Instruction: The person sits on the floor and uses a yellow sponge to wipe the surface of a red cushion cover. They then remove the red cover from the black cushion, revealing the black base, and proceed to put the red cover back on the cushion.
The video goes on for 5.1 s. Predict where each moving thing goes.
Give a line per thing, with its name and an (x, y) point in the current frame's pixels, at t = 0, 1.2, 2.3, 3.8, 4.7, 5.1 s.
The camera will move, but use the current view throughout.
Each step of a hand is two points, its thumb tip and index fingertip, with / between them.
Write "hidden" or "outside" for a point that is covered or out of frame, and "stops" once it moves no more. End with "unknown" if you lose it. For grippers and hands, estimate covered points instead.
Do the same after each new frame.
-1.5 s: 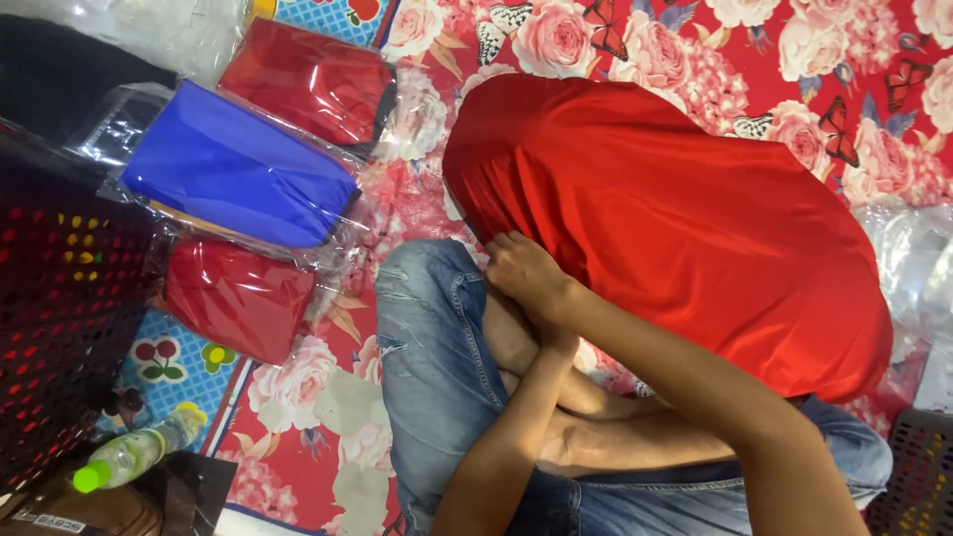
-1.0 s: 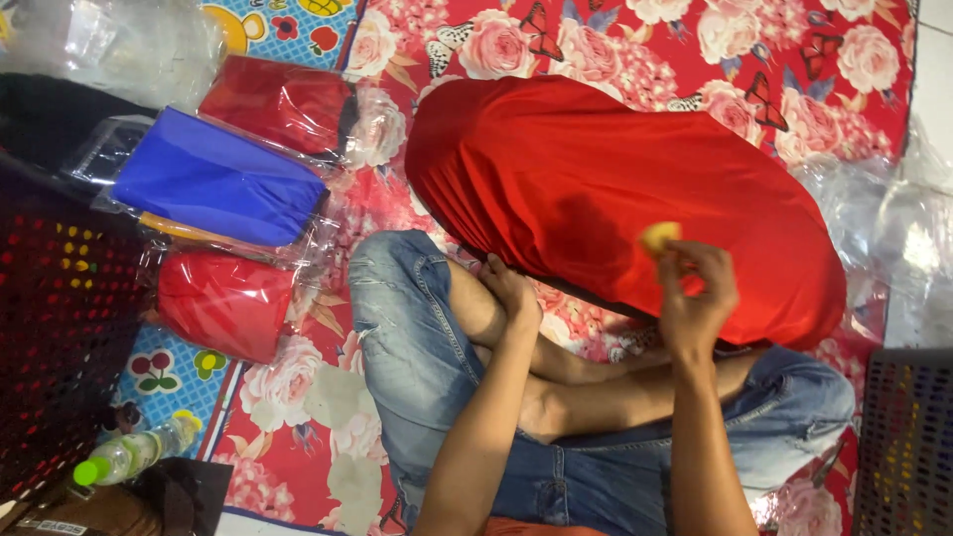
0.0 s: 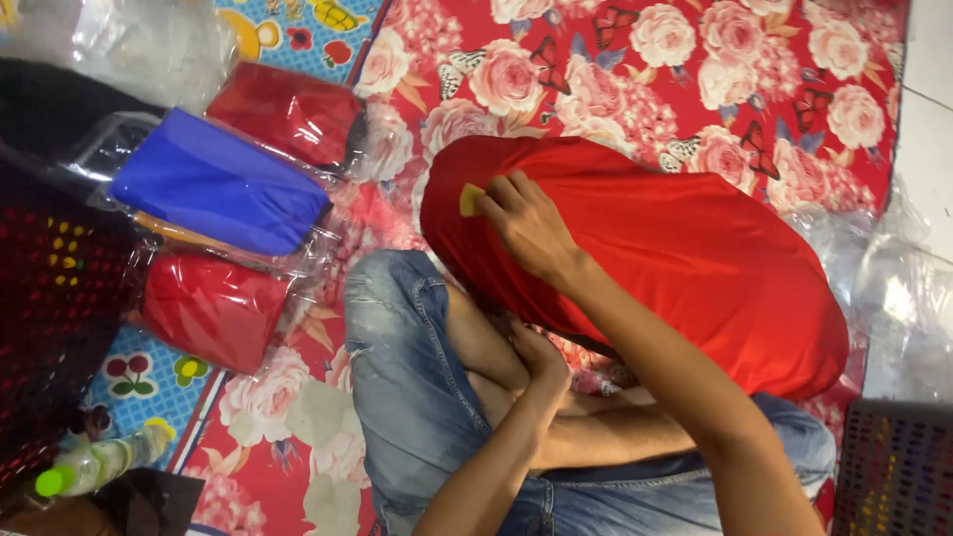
yellow sponge: (472, 199) hidden (433, 173) (679, 221) (535, 99) (534, 96)
red cushion cover: (637, 261) (616, 257) (613, 258) (631, 232) (606, 218) (599, 217)
left hand: (513, 315)/(530, 317) (518, 326)/(524, 317) (524, 328)/(527, 317) (517, 140)/(515, 138) (504, 125)/(493, 128) (503, 116)/(498, 123)
right hand: (495, 206)/(485, 211) (468, 135)/(479, 139) (434, 171)/(447, 175) (682, 241)/(693, 219) (546, 105)/(542, 91) (549, 100)/(546, 90)

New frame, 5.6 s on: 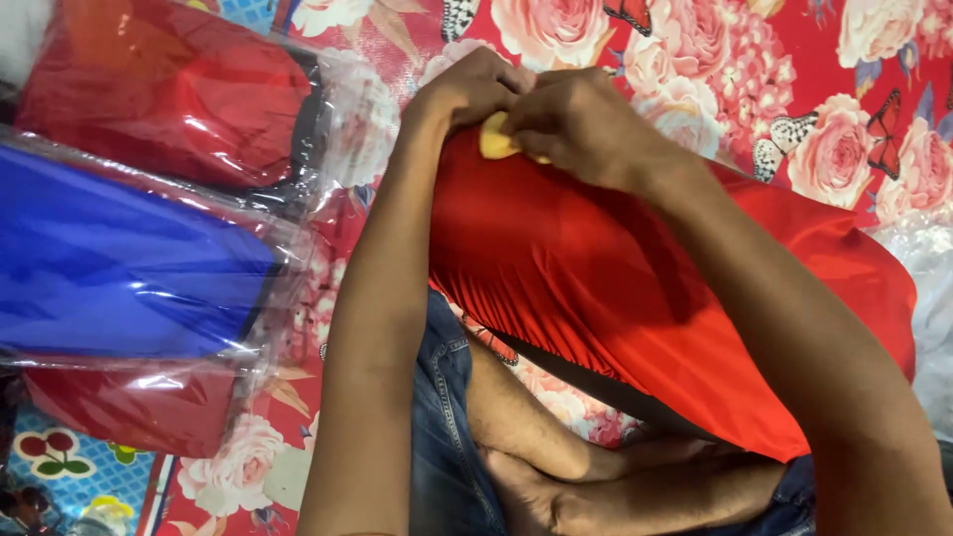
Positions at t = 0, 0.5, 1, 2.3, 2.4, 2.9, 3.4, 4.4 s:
yellow sponge: (499, 136) (526, 110) (644, 139) (716, 260) (732, 237) (851, 236) outside (893, 355)
red cushion cover: (663, 283) (653, 273) (665, 283) (744, 328) (751, 314) (721, 310) (704, 296) (731, 313)
left hand: (517, 117)/(531, 119) (527, 107)/(514, 113) (540, 110)/(538, 115) (733, 174)/(718, 112) (715, 190)/(697, 171) (672, 163)/(658, 159) (664, 160)/(647, 148) (698, 180)/(682, 184)
right hand: (524, 141)/(515, 127) (548, 118)/(573, 119) (649, 117)/(657, 132) (725, 277)/(739, 256) (733, 273)/(744, 257) (854, 266)/(843, 255) (912, 319)/(906, 300) (874, 381)/(849, 363)

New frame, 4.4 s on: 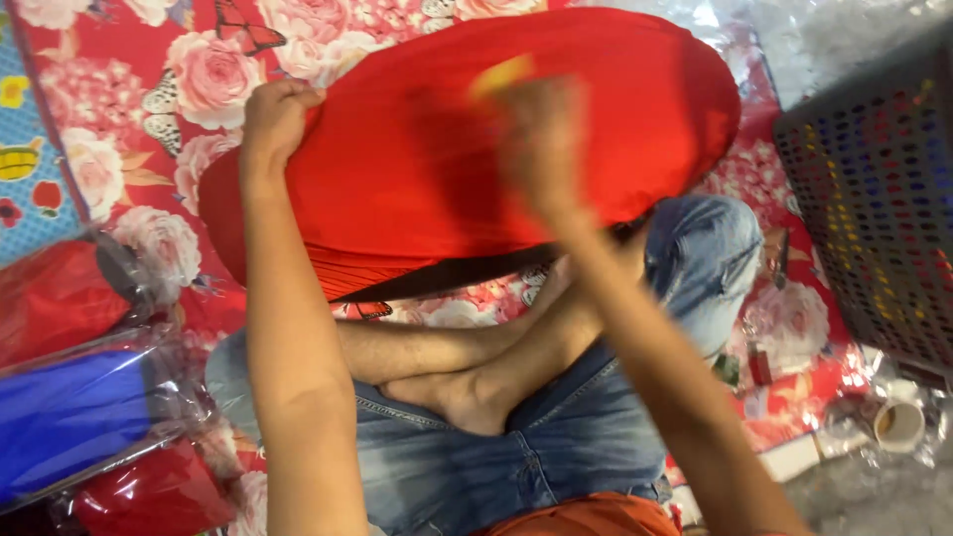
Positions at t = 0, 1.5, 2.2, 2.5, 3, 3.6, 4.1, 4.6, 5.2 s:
yellow sponge: (500, 77) (691, 184) (666, 186) (644, 201) (655, 194) (650, 192) (566, 219) (498, 263) (534, 253)
red cushion cover: (476, 146) (465, 146) (505, 145) (508, 151) (511, 147) (508, 143) (492, 147) (475, 147) (473, 148)
left hand: (323, 91)/(323, 101) (442, 258)/(456, 267) (453, 249)/(453, 253) (464, 274)/(461, 283) (495, 265)/(484, 264) (515, 274)/(498, 260) (510, 293)/(503, 281) (500, 291)/(496, 289) (503, 293)/(499, 291)
right hand: (515, 105)/(488, 109) (685, 198)/(694, 190) (665, 200)/(681, 190) (647, 212)/(661, 200) (651, 207)/(667, 197) (649, 204)/(663, 194) (569, 238)/(573, 230) (518, 269)/(510, 265) (556, 255)/(552, 252)

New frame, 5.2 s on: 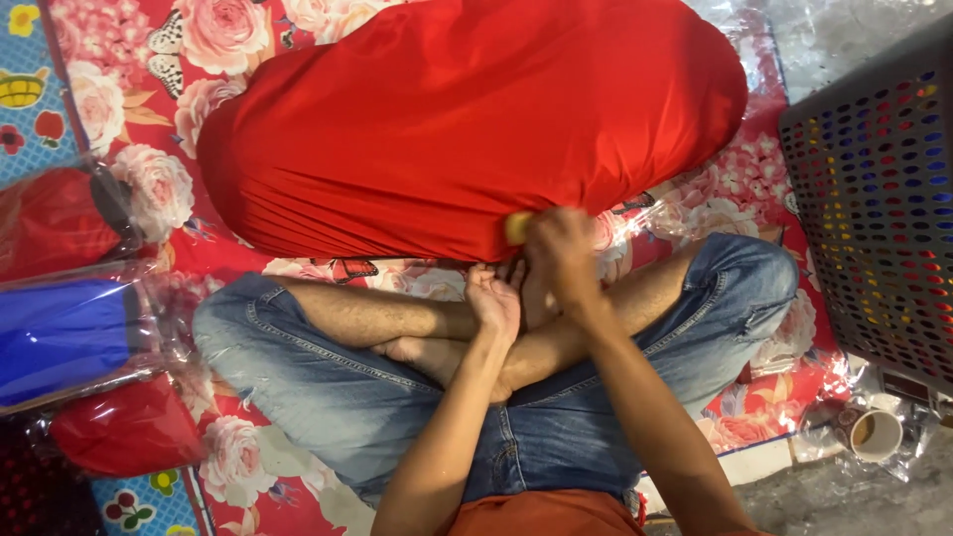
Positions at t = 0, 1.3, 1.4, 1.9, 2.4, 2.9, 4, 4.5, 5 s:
yellow sponge: (518, 228) (651, 174) (653, 170) (651, 174) (651, 179) (645, 179) (623, 152) (331, 40) (485, 2)
red cushion cover: (474, 127) (482, 128) (482, 128) (490, 139) (499, 132) (494, 116) (457, 122) (461, 146) (461, 146)
left hand: (488, 271)/(485, 269) outside/(367, 3) outside/(379, 5) (448, 60)/(446, 54) (454, 85)/(448, 92) outside/(407, 26) (397, 5)/(408, 10) (410, 22)/(417, 18) (405, 18)/(417, 19)
right hand: (540, 232)/(536, 228) (648, 190)/(661, 191) (647, 189)/(660, 189) (649, 186)/(666, 192) (648, 187)/(665, 194) (640, 190)/(659, 194) (621, 170)/(625, 162) (363, 47)/(345, 38) (490, 0)/outside

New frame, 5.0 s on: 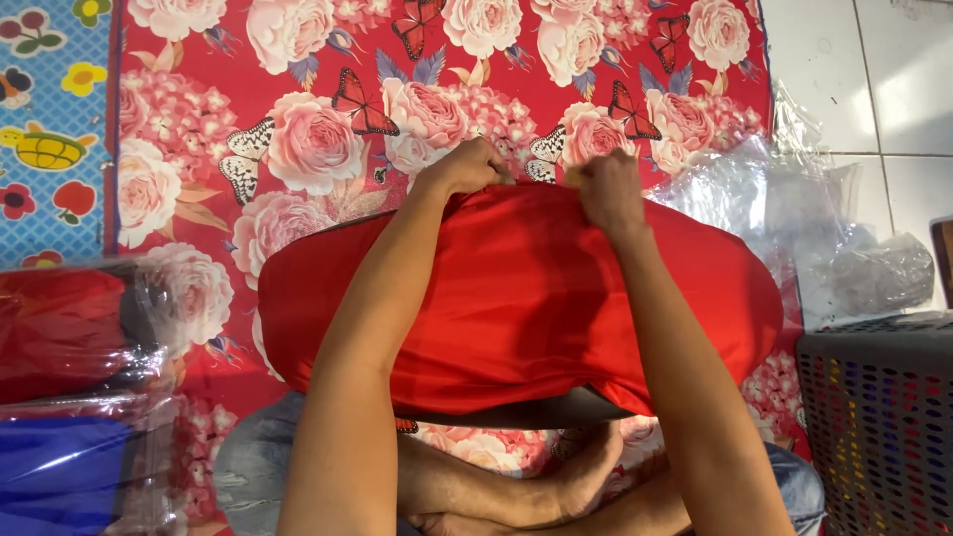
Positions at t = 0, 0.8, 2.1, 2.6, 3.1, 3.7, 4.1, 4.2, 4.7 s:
yellow sponge: (572, 177) (700, 281) (783, 366) (774, 364) (778, 365) (760, 363) (699, 355) (692, 360) (740, 367)
red cushion cover: (521, 298) (523, 291) (609, 308) (608, 311) (600, 306) (583, 294) (517, 271) (508, 269) (543, 290)
left hand: (504, 181)/(514, 182) (523, 185)/(528, 185) (592, 408)/(596, 396) (578, 453)/(579, 462) (527, 440)/(525, 436) (476, 398)/(450, 398) (389, 358)/(381, 369) (383, 362)/(366, 367) (499, 402)/(503, 404)
right hand: (578, 178)/(577, 171) (706, 298)/(711, 287) (779, 378)/(789, 380) (769, 376)/(781, 381) (772, 375)/(788, 382) (753, 369)/(771, 371) (698, 362)/(711, 360) (691, 365)/(705, 362) (735, 378)/(757, 379)

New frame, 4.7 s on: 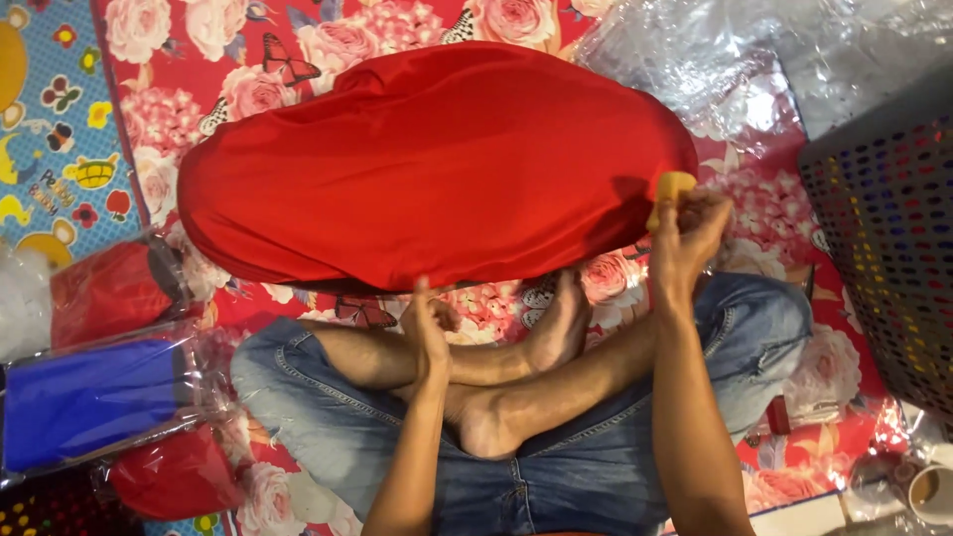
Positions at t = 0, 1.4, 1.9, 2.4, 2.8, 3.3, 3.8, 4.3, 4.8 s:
yellow sponge: (672, 191) (580, 216) (541, 246) (621, 184) (641, 125) (539, 64) (646, 50) (689, 86) (691, 125)
red cushion cover: (439, 167) (425, 173) (423, 169) (417, 173) (402, 172) stops
left hand: (426, 278)/(446, 286) (484, 273)/(488, 287) (483, 273)/(487, 288) (485, 272)/(491, 292) (488, 276)/(492, 296) (486, 277)/(488, 298) (490, 274)/(496, 293) stops
right hand: (670, 205)/(691, 197) (592, 234)/(594, 220) (560, 256)/(566, 252) (620, 202)/(625, 190) (651, 149)/(648, 138) (551, 69)/(548, 56) (640, 53)/(647, 51) (686, 90)/(692, 91) (681, 133)/(687, 130)

